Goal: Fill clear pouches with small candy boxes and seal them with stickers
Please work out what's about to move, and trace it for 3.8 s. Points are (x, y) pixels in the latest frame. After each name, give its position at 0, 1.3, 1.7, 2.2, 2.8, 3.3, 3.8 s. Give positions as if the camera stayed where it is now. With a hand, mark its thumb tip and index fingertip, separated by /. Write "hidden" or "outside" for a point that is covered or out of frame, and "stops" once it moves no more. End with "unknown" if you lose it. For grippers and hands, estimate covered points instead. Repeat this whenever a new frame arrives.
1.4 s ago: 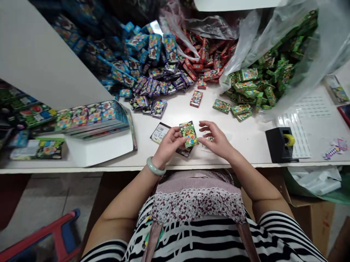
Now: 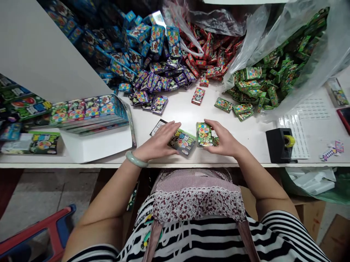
clear pouch with black and green printed card: (175, 138) (171, 135) (171, 136) (172, 138) (173, 137) (177, 139) (166, 136)
green candy box: (205, 134) (202, 126) (199, 134) (203, 126) (199, 134) (195, 134) hidden
left hand: (180, 150)/(184, 124) (179, 150)/(177, 121) (180, 150)/(177, 121) (180, 152)/(179, 124) (182, 151)/(180, 124) (184, 152)/(180, 124) (177, 147)/(168, 120)
right hand: (202, 149)/(198, 122) (201, 137)/(200, 111) (199, 146)/(194, 122) (200, 138)/(199, 114) (198, 143)/(195, 121) (192, 148)/(191, 121) (197, 103)/(196, 94)

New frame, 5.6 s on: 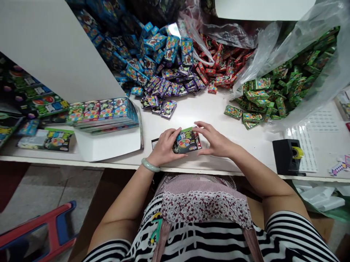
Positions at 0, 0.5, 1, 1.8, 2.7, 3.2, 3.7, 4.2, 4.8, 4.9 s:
clear pouch with black and green printed card: (178, 143) (170, 147) (167, 141) (181, 145) (173, 141) (166, 139) (173, 137) (181, 140) stops
purple candy box: (168, 109) (168, 109) (192, 113) (199, 141) hidden hidden hidden hidden hidden hidden
blue candy box: (187, 51) (187, 51) (187, 51) (187, 51) (187, 51) (190, 44) (203, 112) (200, 135) (197, 132) (195, 130)
left hand: (186, 155)/(182, 127) (180, 161)/(172, 130) (179, 154)/(168, 125) (185, 157)/(182, 130) (183, 154)/(174, 127) (175, 150)/(165, 122) (182, 149)/(172, 123) (188, 153)/(181, 125) (189, 152)/(181, 125) (190, 149)/(179, 124)
right hand: (196, 154)/(191, 131) (173, 121)/(172, 111) (194, 127)/(189, 107) (201, 154)/(192, 137) (193, 85)/(194, 81) (190, 51)/(190, 40) (203, 108)/(207, 101) (200, 129)/(199, 123) (194, 130)/(195, 121) (194, 131)/(195, 123)

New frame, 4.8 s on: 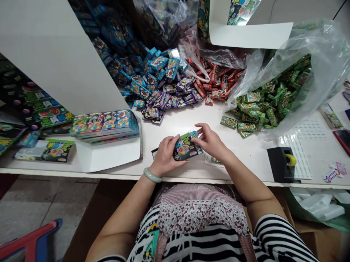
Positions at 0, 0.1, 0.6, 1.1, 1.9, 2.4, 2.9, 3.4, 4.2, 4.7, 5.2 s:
clear pouch with black and green printed card: (180, 148) (180, 147) (184, 155) (168, 162) (176, 163) (176, 164) (175, 167) (178, 164) (189, 155) (184, 159) (179, 158)
blue candy box: (195, 142) (193, 140) (186, 137) (165, 144) (178, 146) (179, 150) (178, 153) (179, 147) (184, 138) (183, 141) hidden
left hand: (189, 161)/(181, 136) (189, 159)/(179, 135) (183, 147)/(178, 136) (168, 153)/(161, 138) (171, 145)/(172, 142) (178, 144)/(174, 144) (174, 154)/(175, 152) (176, 153)/(176, 143) (175, 143)/(174, 140) (178, 143)/(178, 142) (183, 143)/(178, 140)
right hand: (193, 140)/(193, 131) (193, 141)/(194, 133) (194, 144)/(189, 137) (176, 149)/(170, 143) (191, 143)/(192, 142) (186, 145)/(190, 146) (189, 156)/(188, 154) (189, 152)/(188, 150) (227, 148)/(226, 149) (189, 140)/(189, 141) (181, 136)/(181, 137)

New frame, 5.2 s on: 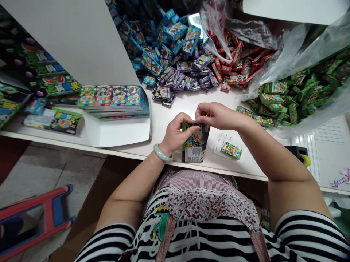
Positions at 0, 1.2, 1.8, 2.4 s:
clear pouch with black and green printed card: (195, 143) (106, 95) (127, 101) (127, 101)
left hand: (199, 127)/(192, 124) (118, 111)/(122, 96) (190, 158)/(194, 150) (191, 156)/(194, 148)
right hand: (196, 120)/(196, 121) (231, 146)/(229, 144) (228, 156)/(234, 137) (233, 153)/(238, 129)

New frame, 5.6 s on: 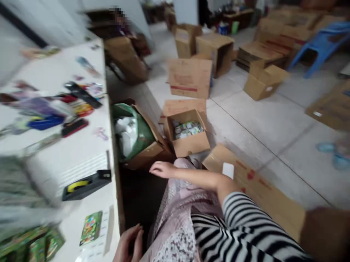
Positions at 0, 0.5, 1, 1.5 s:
right hand: (150, 173)/(149, 173) (178, 145)/(179, 144) (190, 137)/(191, 136) (187, 135)/(187, 135)

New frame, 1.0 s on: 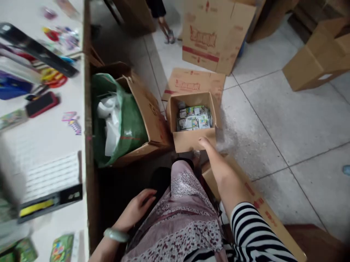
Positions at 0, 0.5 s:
left hand: (155, 197)/(157, 194) (187, 132)/(188, 127)
right hand: (195, 141)/(197, 138) (193, 130)/(193, 129)

